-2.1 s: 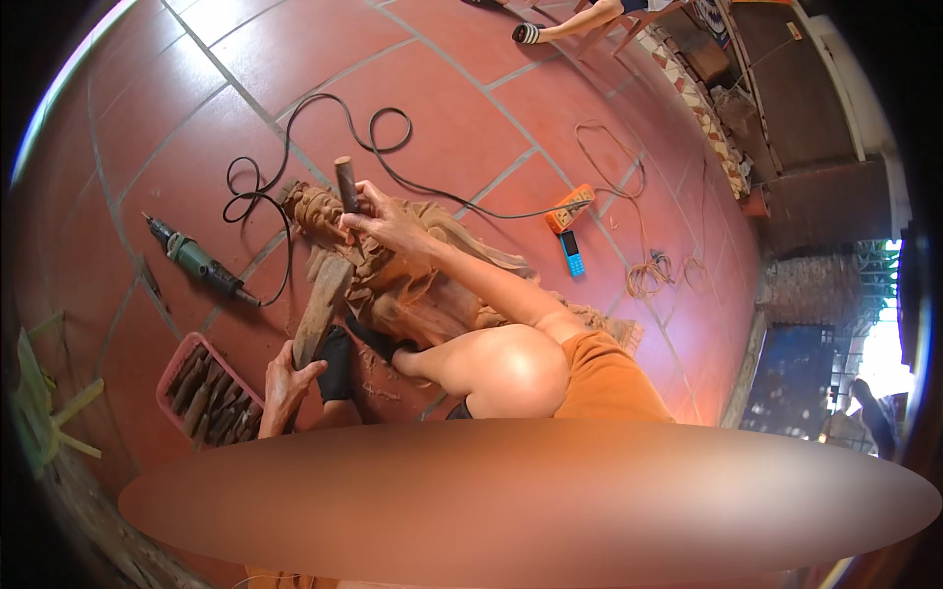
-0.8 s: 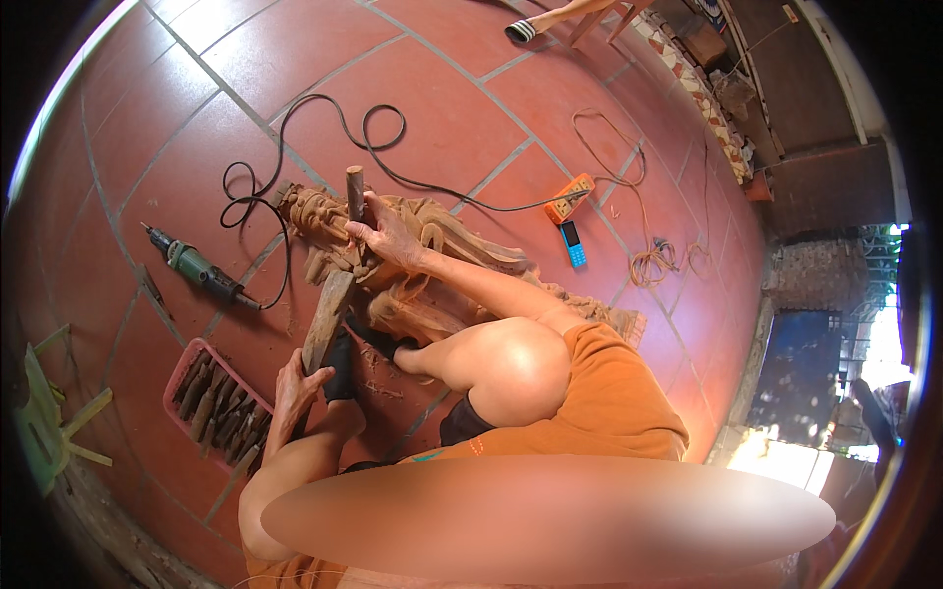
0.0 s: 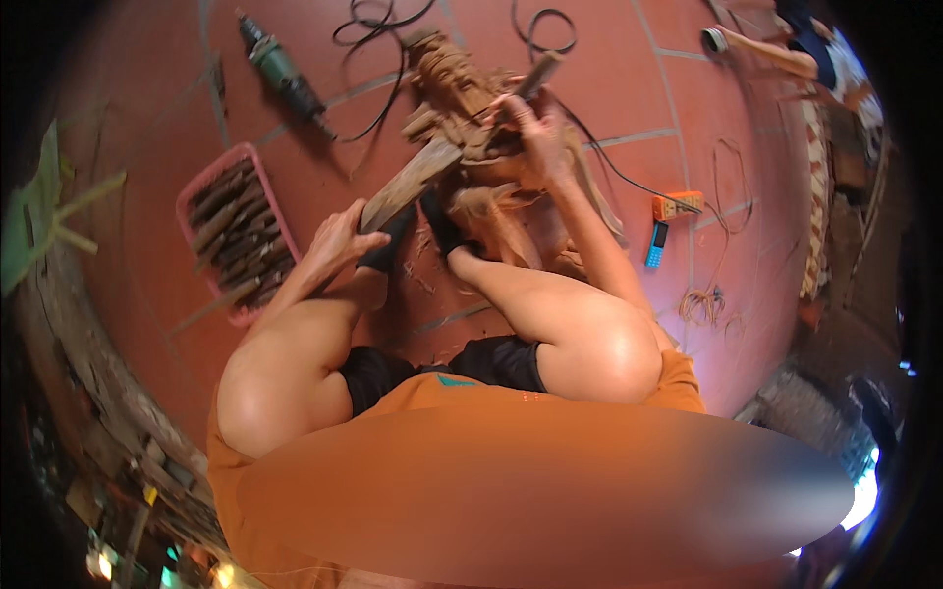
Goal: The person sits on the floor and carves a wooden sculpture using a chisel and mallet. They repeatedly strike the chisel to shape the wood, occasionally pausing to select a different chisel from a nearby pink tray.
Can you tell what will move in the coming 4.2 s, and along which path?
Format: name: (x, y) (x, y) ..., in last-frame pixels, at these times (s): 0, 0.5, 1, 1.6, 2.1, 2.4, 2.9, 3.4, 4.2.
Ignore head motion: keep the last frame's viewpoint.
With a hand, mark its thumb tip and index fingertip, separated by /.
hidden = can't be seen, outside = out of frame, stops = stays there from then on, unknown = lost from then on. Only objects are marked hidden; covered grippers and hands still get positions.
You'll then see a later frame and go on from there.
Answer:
long wooden mallet stick: (377, 208) (379, 214) (379, 214) (377, 216) (374, 211) (356, 174) (332, 167) (325, 167) (316, 167)
chisel with dark wooden handle: (525, 88) (577, 92) (561, 96) (490, 94) (484, 94) (479, 96) (440, 101) (438, 101) (431, 106)
left hand: (384, 239)/(369, 218) (388, 243)/(370, 221) (388, 243)/(371, 219) (388, 244)/(371, 219) (383, 237)/(368, 214) (379, 196)/(361, 177) (370, 177)/(349, 158) (364, 175)/(342, 157) (356, 163)/(339, 142)
right hand: (511, 95)/(513, 86) (557, 92)/(568, 86) (554, 90)/(561, 69) (488, 114)/(481, 88) (481, 119)/(475, 85) (476, 122)/(471, 91) (444, 122)/(433, 88) (449, 122)/(442, 86) (435, 133)/(429, 99)

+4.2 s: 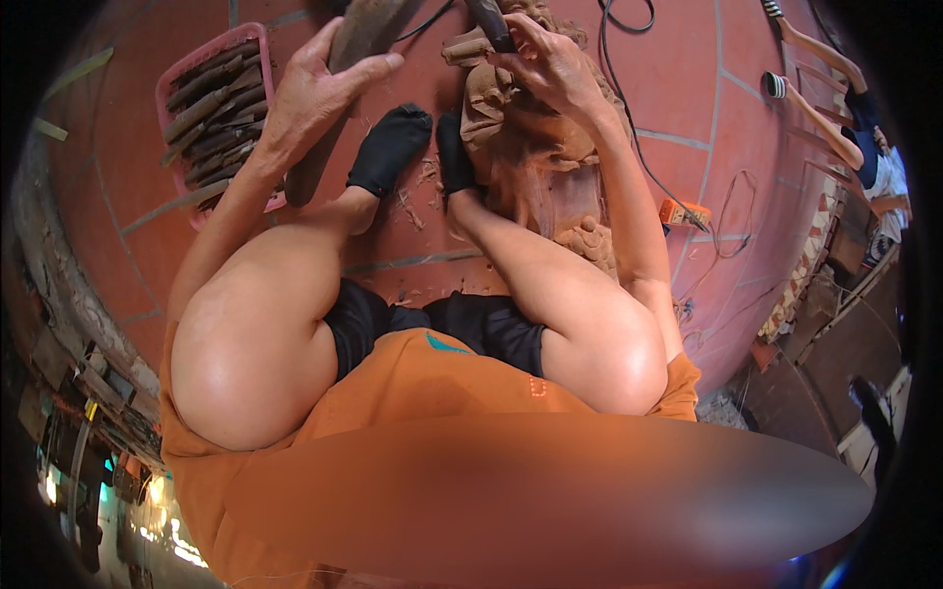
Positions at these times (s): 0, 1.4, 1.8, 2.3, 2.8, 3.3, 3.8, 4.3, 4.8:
long wooden mallet stick: (351, 53) (342, 72) (340, 72) (325, 79) (367, 113) (373, 112) (348, 129) stops
chisel with dark wooden handle: (495, 29) (600, 50) (563, 44) (534, 35) (526, 41) (518, 54) (540, 56) (488, 45) (504, 51)
left hand: (400, 63)/(380, 34) (387, 88)/(370, 57) (389, 86)/(366, 59) (372, 82)/(356, 52) (374, 139)/(356, 123) (362, 128)/(360, 112) (258, 194)/(254, 186) (219, 181)/(218, 166) (223, 182)/(218, 167)
right hand: (490, 59)/(495, 22) (574, 58)/(589, 37) (546, 62)/(547, 27) (528, 61)/(527, 28) (519, 65)/(513, 36) (512, 74)/(508, 40) (537, 80)/(529, 40) (487, 85)/(471, 44) (500, 92)/(488, 53)

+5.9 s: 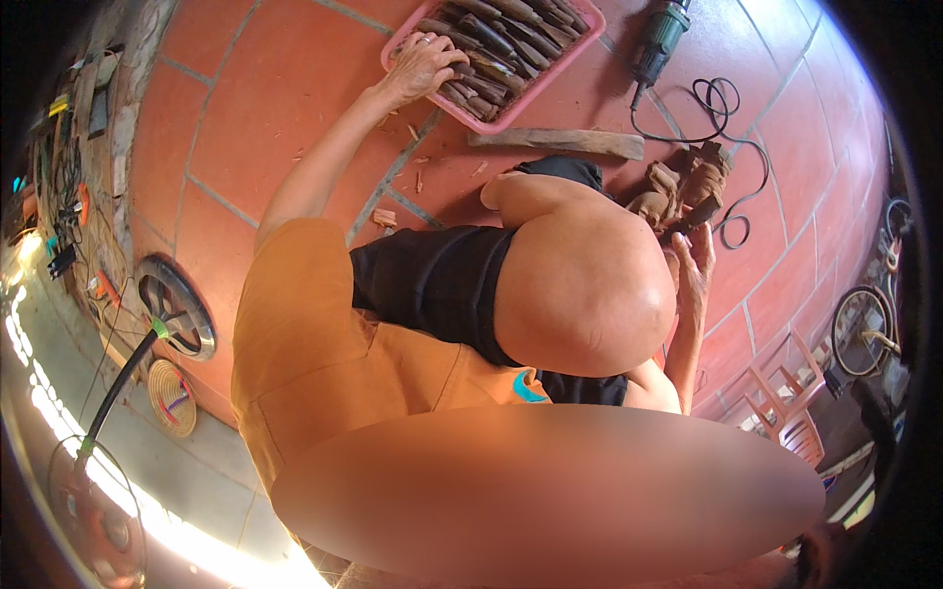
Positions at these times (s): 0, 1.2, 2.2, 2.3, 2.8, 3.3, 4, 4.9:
left hand: (447, 72)/(464, 60) (473, 52)/(479, 38) (467, 60)/(473, 49) (466, 62)/(474, 48) (465, 63)/(472, 55) (485, 43)/(492, 23) (478, 20)/(480, 9) (504, 72)/(515, 78)

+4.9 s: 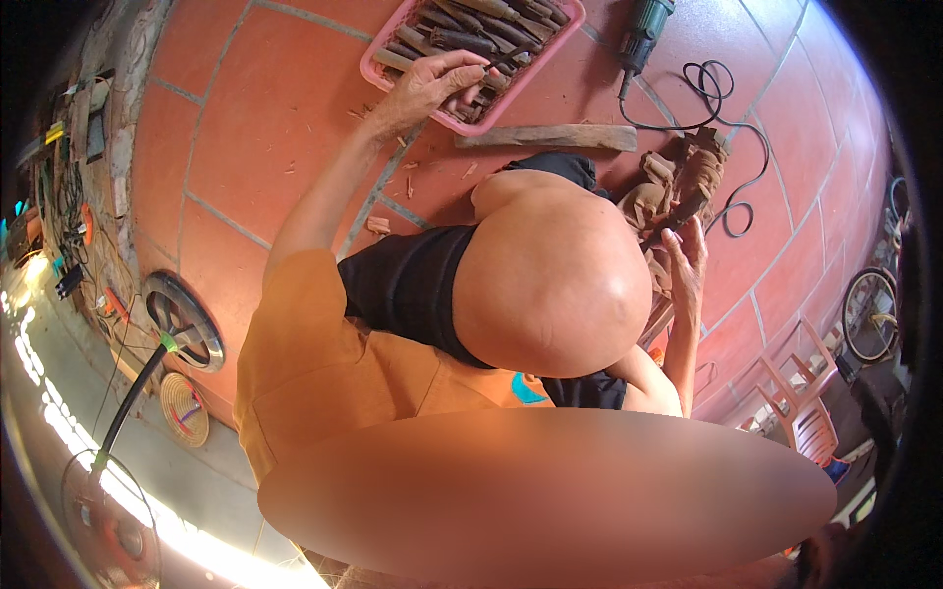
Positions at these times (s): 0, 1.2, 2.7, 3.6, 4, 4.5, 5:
long wooden mallet stick: (548, 135) (548, 135) (548, 135) (561, 137) (676, 159) (723, 212) (719, 196)
narrow chisel with brown wooden handle: (460, 74) (522, 86) (758, 280) (728, 253) (717, 225) (710, 228) (709, 233)
left hand: (480, 72)/(493, 77) (505, 71)/(506, 67) (569, 129)/(581, 107) (549, 160)/(558, 140) (661, 181)/(676, 152) (717, 238)/(740, 203) (716, 223)/(731, 192)
right hand: (664, 228)/(669, 205) (609, 147)/(596, 109) (746, 269)/(754, 260) (712, 248)/(724, 233) (700, 228)/(711, 225) (697, 227)/(713, 226) (693, 231)/(704, 227)

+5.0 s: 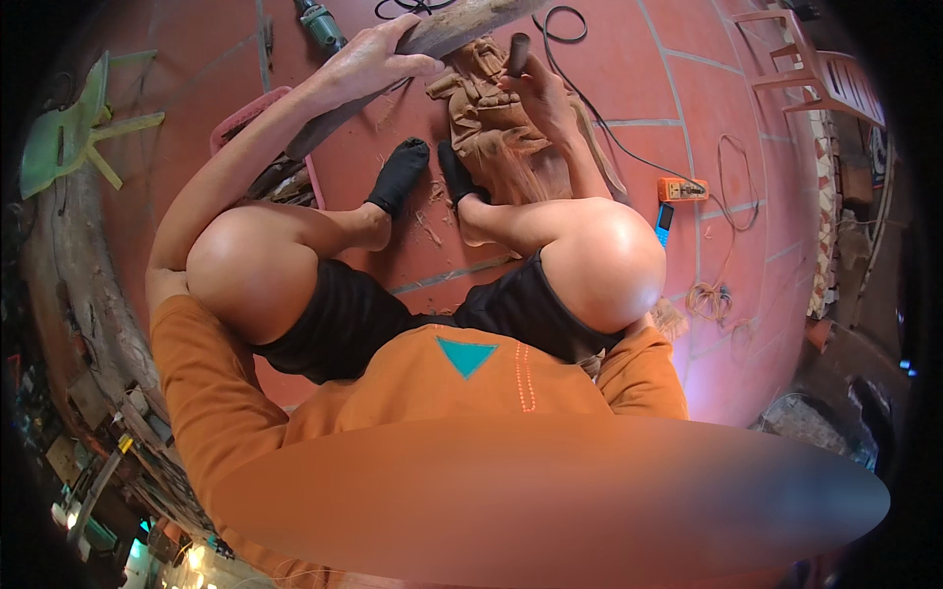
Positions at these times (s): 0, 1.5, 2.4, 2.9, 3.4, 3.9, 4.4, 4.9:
long wooden mallet stick: (413, 52) (421, 47) (417, 47) (418, 41) (419, 45) (416, 47) (424, 47) (446, 38)
narrow chisel with brown wooden handle: (516, 63) (523, 64) (542, 53) (538, 51) (524, 53) (546, 57) (541, 57) (537, 60)
left hand: (436, 63)/(429, 34) (452, 64)/(444, 23) (444, 71)/(440, 23) (456, 60)/(445, 16) (463, 55)/(448, 25) (458, 59)/(443, 25) (465, 60)/(454, 26) (472, 63)/(454, 26)
right hand: (505, 79)/(507, 65) (510, 80)/(511, 69) (529, 67)/(528, 41) (526, 67)/(523, 46) (523, 68)/(516, 48) (533, 72)/(531, 55) (531, 73)/(528, 57) (530, 74)/(525, 61)

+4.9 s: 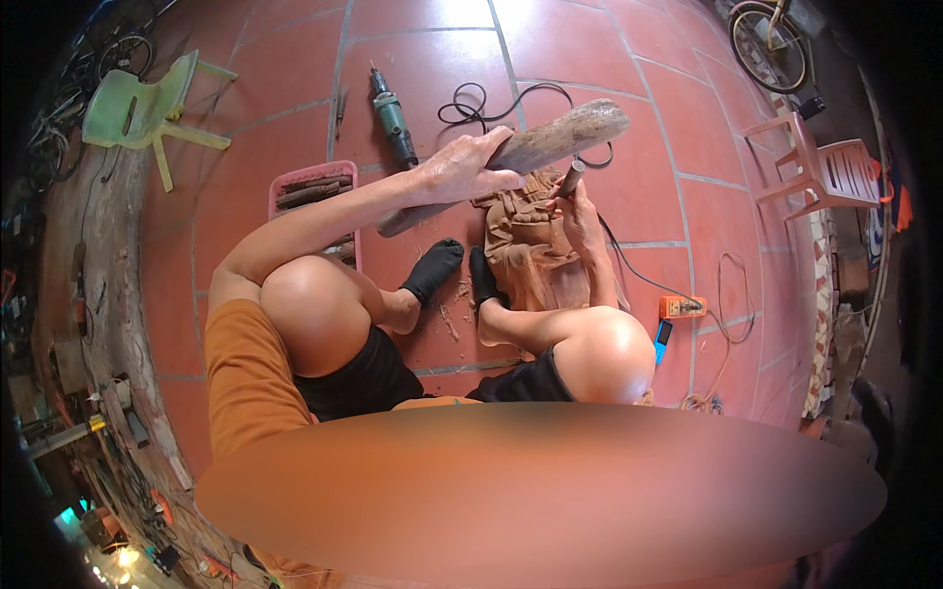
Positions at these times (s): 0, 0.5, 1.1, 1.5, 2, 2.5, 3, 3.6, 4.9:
long wooden mallet stick: (501, 159) (495, 172) (490, 166) (487, 160) (464, 161) (475, 169) (498, 180) (500, 183) (516, 190)
narrow chisel with brown wooden handle: (567, 184) (570, 186) (553, 180) (553, 175) (592, 187) (580, 183) (563, 199) (564, 204) (569, 208)
left hand: (518, 185)/(508, 149) (513, 197)/(499, 163) (510, 187)/(496, 154) (510, 179)/(495, 150) (501, 174)/(491, 157) (503, 183)/(495, 159) (511, 202)/(508, 160) (515, 210)/(510, 168) (524, 214)/(527, 170)
right hand: (560, 197)/(557, 185) (559, 198)/(562, 183) (551, 184)/(554, 171) (550, 186)/(555, 176) (577, 200)/(579, 184) (567, 195)/(567, 178) (561, 198)/(561, 187) stops

